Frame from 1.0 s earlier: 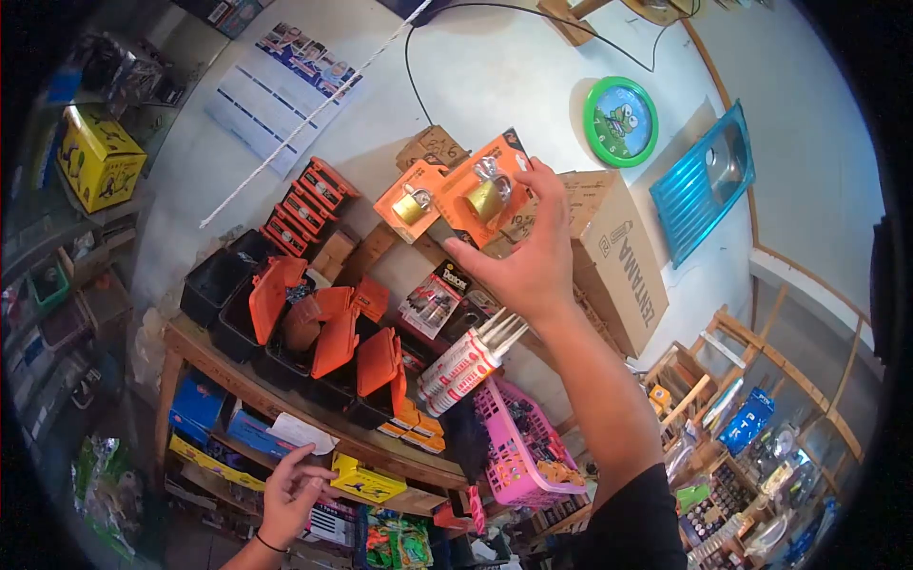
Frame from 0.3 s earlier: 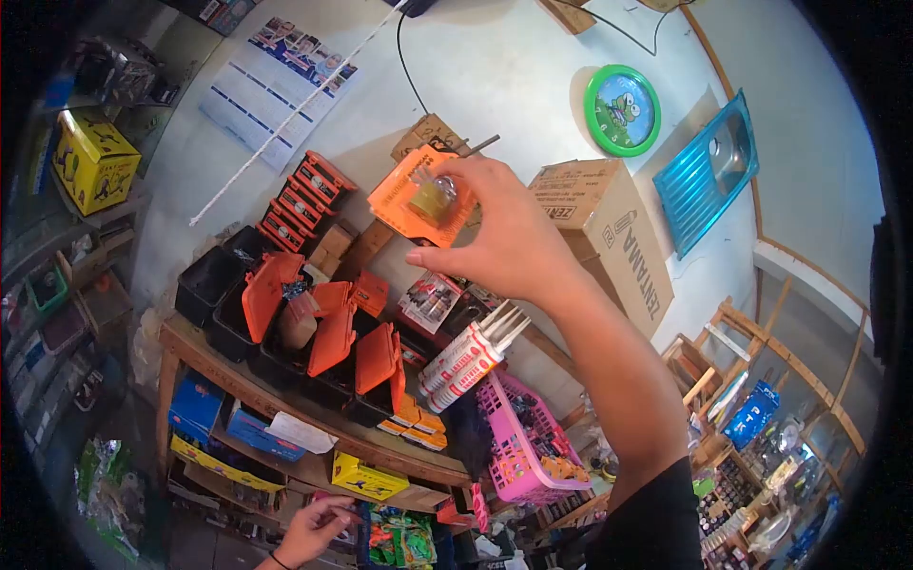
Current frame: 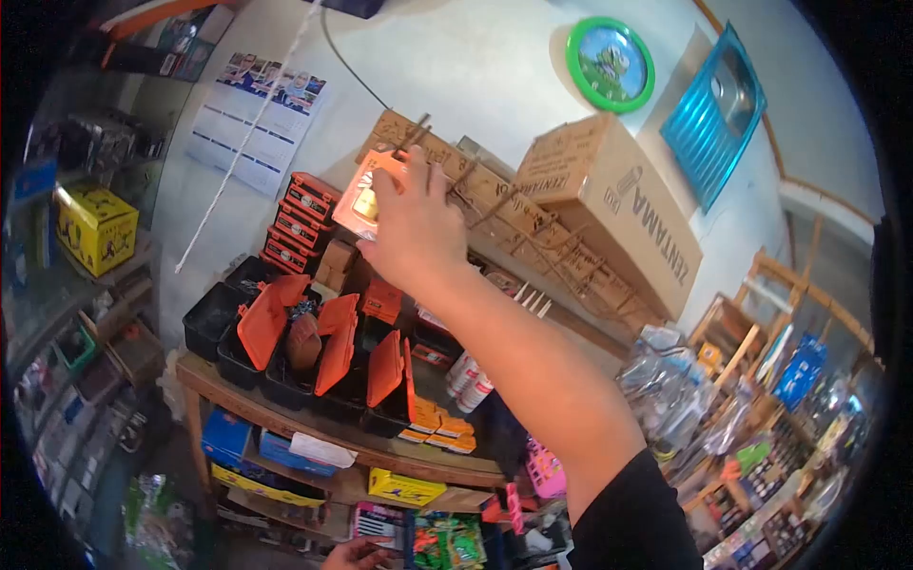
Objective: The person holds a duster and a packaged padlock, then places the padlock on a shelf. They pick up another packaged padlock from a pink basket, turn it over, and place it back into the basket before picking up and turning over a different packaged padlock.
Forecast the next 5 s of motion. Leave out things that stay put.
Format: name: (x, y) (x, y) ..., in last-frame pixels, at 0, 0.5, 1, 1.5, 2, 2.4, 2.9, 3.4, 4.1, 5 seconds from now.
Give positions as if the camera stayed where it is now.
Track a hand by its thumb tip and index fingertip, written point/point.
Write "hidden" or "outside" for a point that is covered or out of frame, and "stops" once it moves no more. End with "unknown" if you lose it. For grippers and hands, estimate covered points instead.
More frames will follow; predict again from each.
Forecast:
large brass padlock on orange card: hidden hidden hidden (601, 451) (559, 467) (570, 458) (589, 448) (615, 441) stops
left hand: (384, 553)/(390, 545) (385, 553)/(387, 543) (462, 526)/(461, 518) (598, 436)/(602, 425) (559, 445)/(559, 438) (575, 441)/(572, 438) (589, 427)/(588, 424) (573, 455)/(574, 431) (566, 459)/(570, 437) (578, 460)/(581, 439)
right hand: (379, 242)/(388, 174) (365, 476)/(347, 447) (558, 505)/(562, 498) (606, 449)/(608, 450) (611, 446)/(611, 447) (606, 447)/(611, 445) (602, 448)/(602, 447) (626, 442)/(636, 435) stops

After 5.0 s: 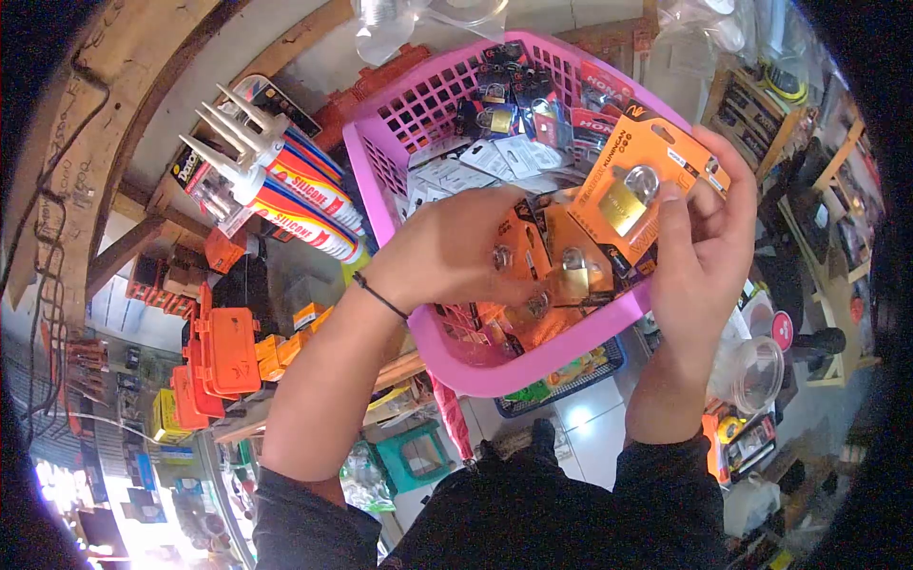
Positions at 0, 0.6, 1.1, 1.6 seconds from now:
large brass padlock on orange card: (636, 191) (622, 210) (707, 193) (745, 202)
small padlock on orange card: (509, 256) (507, 249) (492, 193) (634, 163)
left hand: (524, 284)/(521, 206) (530, 278)/(502, 195) (525, 230)/(493, 159) (668, 184)/(602, 102)
right hand: (670, 184)/(701, 133) (650, 197)/(667, 144) (748, 224)/(793, 207) (777, 247)/(808, 252)

